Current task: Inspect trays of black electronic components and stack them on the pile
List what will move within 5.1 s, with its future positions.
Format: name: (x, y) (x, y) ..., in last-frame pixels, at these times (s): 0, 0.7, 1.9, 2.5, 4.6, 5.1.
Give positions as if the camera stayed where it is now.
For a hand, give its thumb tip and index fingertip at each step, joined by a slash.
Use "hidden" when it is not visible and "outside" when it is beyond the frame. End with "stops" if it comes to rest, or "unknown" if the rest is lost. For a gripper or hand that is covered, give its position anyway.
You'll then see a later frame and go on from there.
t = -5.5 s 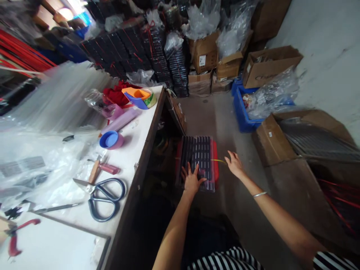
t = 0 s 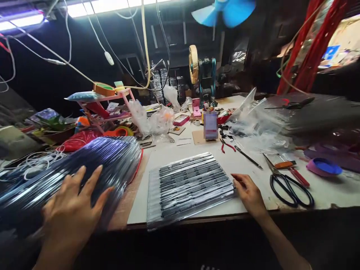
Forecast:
clear tray of black electronic components: (192, 189) (194, 183) (196, 181) (194, 181) (211, 187) (209, 185)
clear ribbed plastic tray cover: (190, 187) (191, 183) (148, 141) (87, 164) stops
left hand: (119, 183)/(106, 164) (154, 185)/(147, 174) (127, 180)/(116, 170) (154, 186)/(150, 173) unknown
right hand: (234, 179)/(231, 174) (232, 184)/(227, 177) (234, 172)/(235, 160) (229, 179)/(226, 169) (260, 205)/(253, 194) (239, 173)/(233, 183)

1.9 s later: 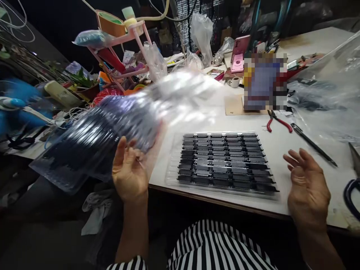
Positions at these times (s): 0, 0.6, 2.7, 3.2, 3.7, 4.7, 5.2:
clear tray of black electronic components: (222, 162) (220, 161) (242, 176) (240, 172) (219, 175) (222, 175) (216, 178)
clear ribbed plastic tray cover: (166, 105) (104, 125) stops
left hand: (140, 152)/(127, 140) (171, 160)/(168, 145) unknown
right hand: (291, 168)/(298, 150) (274, 171)/(271, 157) (324, 223)/(308, 199) (297, 170)/(283, 182) (299, 169)/(270, 163) (275, 180)/(279, 171) (278, 168)/(273, 157)

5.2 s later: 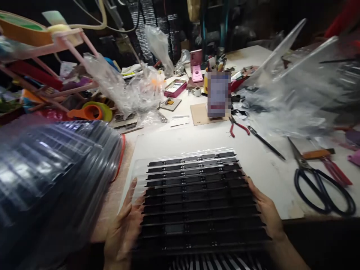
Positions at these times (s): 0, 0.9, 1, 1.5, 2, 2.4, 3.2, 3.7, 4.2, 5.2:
clear tray of black electronic components: (194, 202) (198, 196) (198, 194) (194, 192) (191, 187) (189, 186) (193, 187) (190, 184) (188, 179) (181, 175)
left hand: (134, 204)/(134, 181) (132, 200)/(135, 179) (133, 199)/(136, 179) (130, 198)/(135, 179) (127, 201)/(138, 182) (137, 206)/(133, 181) (135, 205)/(133, 182) (131, 202)/(134, 182) (130, 213)/(132, 183) unknown
right hand: (246, 178)/(240, 168) (248, 178)/(240, 174) (251, 176)/(238, 173) (239, 181)/(235, 175) (242, 177)/(235, 174) (237, 180)/(231, 176) (244, 186)/(239, 174) (245, 188)/(237, 174) (240, 184)/(234, 171) (238, 174)/(232, 170)

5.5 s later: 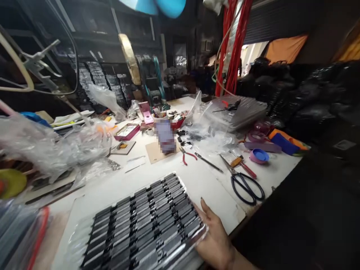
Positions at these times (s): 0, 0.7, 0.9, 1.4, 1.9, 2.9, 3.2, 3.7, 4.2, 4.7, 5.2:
clear tray of black electronic components: (138, 225) (141, 230) (141, 229) (150, 225) (149, 222) (148, 218) (150, 220) (147, 223) stops
right hand: (200, 196)/(187, 194) (194, 208)/(186, 202) (194, 208)/(186, 202) (201, 206)/(192, 198) (201, 202)/(193, 196) (198, 200)/(190, 194) (198, 203)/(189, 195) (199, 207)/(191, 199) (198, 205)/(190, 200) (198, 205)/(187, 204) (198, 208)/(189, 201)

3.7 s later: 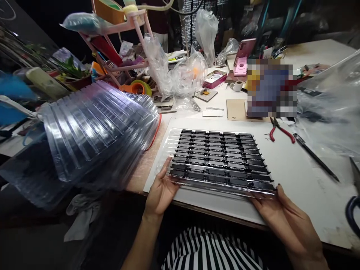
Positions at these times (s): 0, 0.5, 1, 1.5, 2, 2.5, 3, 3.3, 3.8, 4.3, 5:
right hand: (275, 183)/(268, 171) (277, 181)/(267, 171) (282, 181)/(266, 172) (278, 184)/(267, 171) (295, 200)/(274, 186) (228, 203)/(218, 190) (201, 215)/(192, 197) (228, 208)/(229, 188) (286, 182)/(268, 180) (283, 182)/(264, 180) (280, 181)/(261, 175)

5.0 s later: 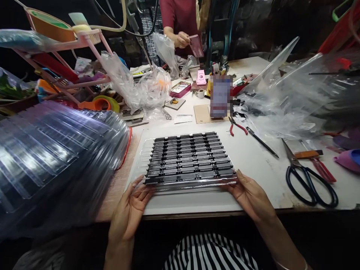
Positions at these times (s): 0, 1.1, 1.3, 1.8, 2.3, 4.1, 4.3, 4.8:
clear tray of black electronic components: (186, 159) (186, 159) (185, 159) (190, 157) (188, 161) (188, 165) (188, 170) (175, 192)
left hand: (135, 186)/(142, 176) (120, 182)/(135, 172) (119, 181)/(135, 171) (121, 181)/(138, 172) (132, 186)/(134, 179) (183, 214)/(178, 194) (175, 220)/(168, 193) (170, 153)/(166, 145)
right hand: (237, 169)/(224, 168) (239, 174)/(232, 177) (240, 173)/(233, 177) (245, 170)/(235, 177) (239, 173)/(233, 184) (207, 133)/(207, 130) (213, 137)/(210, 136) (183, 265)/(168, 234)

